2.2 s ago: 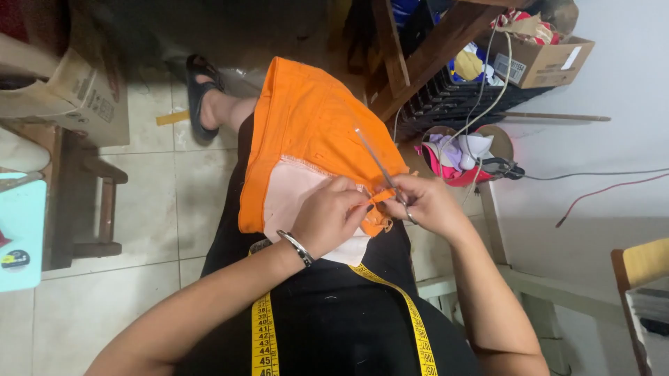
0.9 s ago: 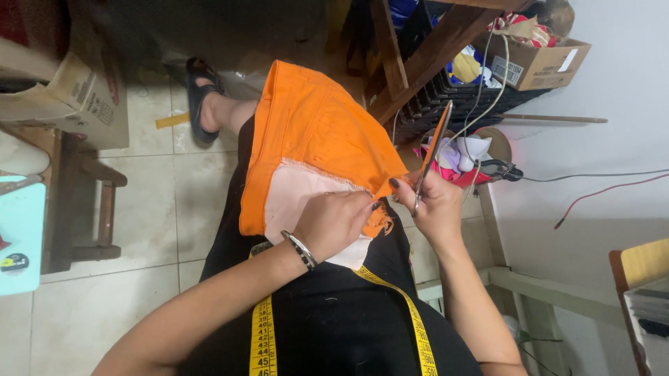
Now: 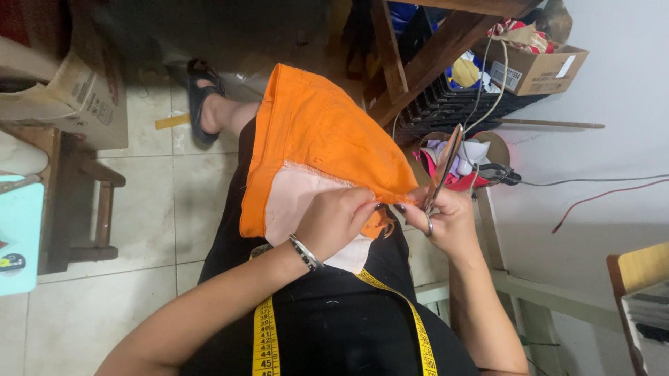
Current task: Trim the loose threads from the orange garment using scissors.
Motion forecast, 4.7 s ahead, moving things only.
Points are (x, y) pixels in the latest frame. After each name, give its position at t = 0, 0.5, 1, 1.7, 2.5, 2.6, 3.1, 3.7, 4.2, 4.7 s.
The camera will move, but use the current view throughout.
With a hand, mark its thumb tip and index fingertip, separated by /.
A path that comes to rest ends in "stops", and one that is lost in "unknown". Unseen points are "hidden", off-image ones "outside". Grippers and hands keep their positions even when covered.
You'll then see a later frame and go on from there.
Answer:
metal scissors: (439, 183) (383, 158) (417, 251) (409, 251) (407, 246) (409, 253) (408, 251) (402, 242) (415, 216) (395, 190)
left hand: (377, 205)/(373, 204) (369, 205)/(373, 203) (363, 205)/(367, 202) (361, 205)/(365, 203) (363, 207)/(367, 204) (361, 207)/(366, 204) (362, 207)/(367, 204) (361, 208)/(366, 206) (364, 215)/(365, 211) (364, 214)/(362, 212)
right hand: (397, 207)/(408, 200) (364, 179)/(368, 177) (426, 302)/(424, 281) (414, 295)/(418, 280) (407, 287)/(421, 279) (411, 300)/(417, 278) (412, 293)/(417, 280) (400, 277)/(415, 272) (397, 244)/(398, 220) (379, 208)/(385, 205)

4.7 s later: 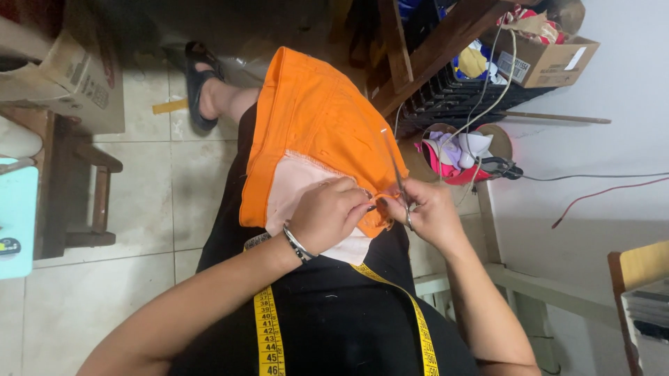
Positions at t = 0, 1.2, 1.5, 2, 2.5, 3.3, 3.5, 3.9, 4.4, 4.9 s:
metal scissors: (399, 182) (388, 163) (420, 159) (409, 239) (403, 235) (409, 196) (383, 181) (397, 171) (404, 186) (393, 161)
left hand: (368, 206)/(365, 204) (368, 200)/(372, 196) (362, 194)/(366, 196) (359, 191)/(361, 196) (361, 194)/(362, 195) (364, 208)/(365, 203) (362, 207)/(363, 204) (362, 207)/(361, 204) (368, 205)/(366, 198) (365, 198)/(367, 197)
right hand: (383, 200)/(389, 198) (369, 187)/(370, 175) (390, 194)/(402, 188) (410, 283)/(420, 271) (401, 280)/(415, 271) (386, 218)/(386, 180) (376, 207)/(382, 200) (375, 189)/(379, 185) (382, 210)/(385, 204) (367, 185)/(370, 180)

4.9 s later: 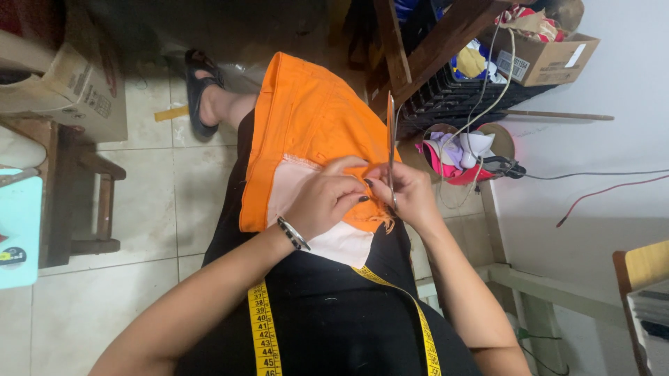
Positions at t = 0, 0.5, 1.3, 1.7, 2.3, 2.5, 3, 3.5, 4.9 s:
metal scissors: (391, 157) (414, 210) (404, 239) (405, 239) (401, 235) (402, 235) (404, 239) (400, 233) (395, 174)
left hand: (363, 194)/(365, 194) (359, 192)/(359, 190) (361, 193)/(362, 191) (360, 193)/(361, 192) (362, 193)/(363, 192) (362, 193)/(364, 193) (359, 192)/(362, 193) (360, 194)/(363, 195) (358, 207)/(354, 199)
right hand: (365, 182)/(368, 176) (406, 246)/(407, 234) (403, 282)/(410, 272) (405, 281)/(412, 271) (400, 275)/(411, 269) (400, 272)/(412, 269) (405, 282)/(413, 268) (397, 273)/(412, 265) (374, 197)/(378, 192)

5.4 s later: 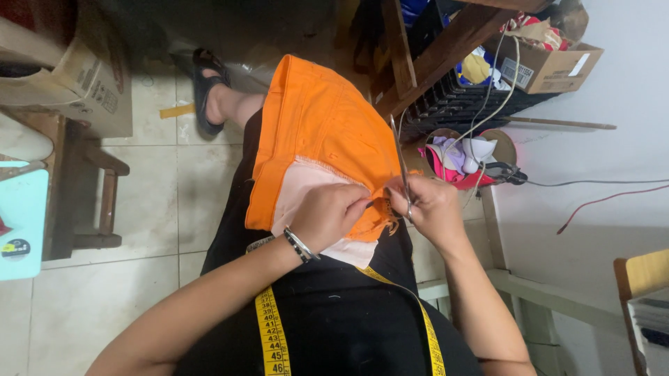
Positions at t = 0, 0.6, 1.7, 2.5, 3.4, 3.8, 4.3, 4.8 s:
metal scissors: (403, 172) (410, 149) (403, 237) (402, 233) (399, 228) (403, 224) (379, 171) (384, 162)
left hand: (367, 203)/(370, 199) (359, 190)/(365, 189) (356, 189)/(362, 187) (356, 189)/(364, 188) (356, 190)/(363, 188) (357, 192)/(363, 191) (355, 201)/(357, 197) (353, 203)/(356, 197)
right hand: (388, 192)/(391, 190) (388, 173)/(394, 167) (404, 279)/(413, 269) (397, 271)/(412, 267) (393, 260)/(414, 253) (394, 260)/(407, 251) (373, 200)/(375, 190) (371, 184)/(377, 180)

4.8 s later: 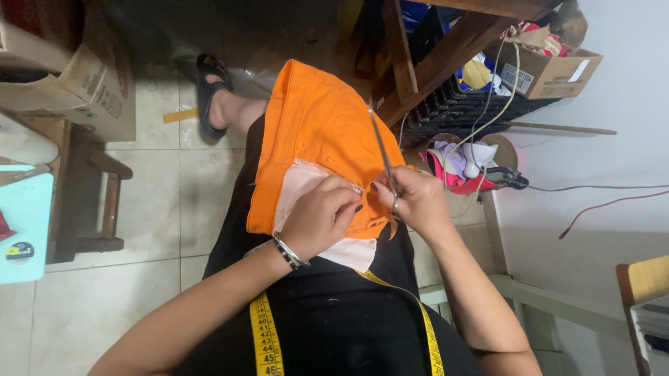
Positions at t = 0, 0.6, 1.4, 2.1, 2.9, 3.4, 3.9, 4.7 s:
metal scissors: (387, 165) (390, 183) (403, 147) (404, 240) stops
right hand: (374, 187)/(379, 183) (381, 193)/(391, 197) (381, 171)/(387, 162) (405, 285)/(416, 272) (403, 277)/(418, 268) (403, 276)/(417, 267) (401, 273)/(417, 266) (405, 279)/(417, 266)

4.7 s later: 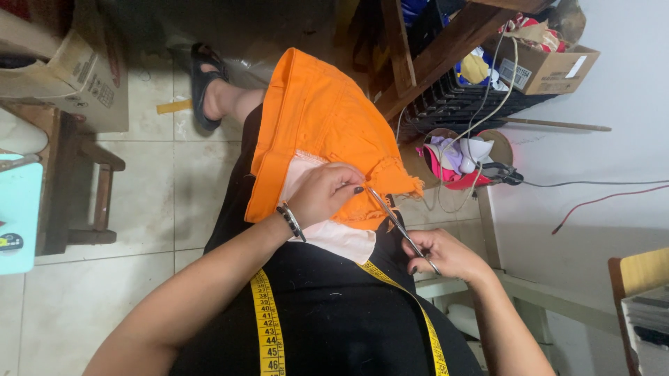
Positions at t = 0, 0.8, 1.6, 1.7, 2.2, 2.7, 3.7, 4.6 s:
metal scissors: (402, 230) (397, 221) (382, 158) (379, 158) (392, 163) (400, 167) (399, 134) (402, 233)
left hand: (357, 188)/(360, 188) (356, 189)/(359, 189) (352, 196)/(356, 191) (355, 205)/(357, 203) (377, 200)/(351, 199) (369, 198)/(360, 194) (375, 190)/(374, 189) (359, 189)/(362, 185)
right hand: (402, 271)/(414, 259) (392, 249)/(412, 241) (368, 183)/(374, 181) (367, 176)/(374, 179) (377, 192)/(381, 189) (389, 188)/(397, 189) (376, 158)/(380, 154) (405, 276)/(408, 262)

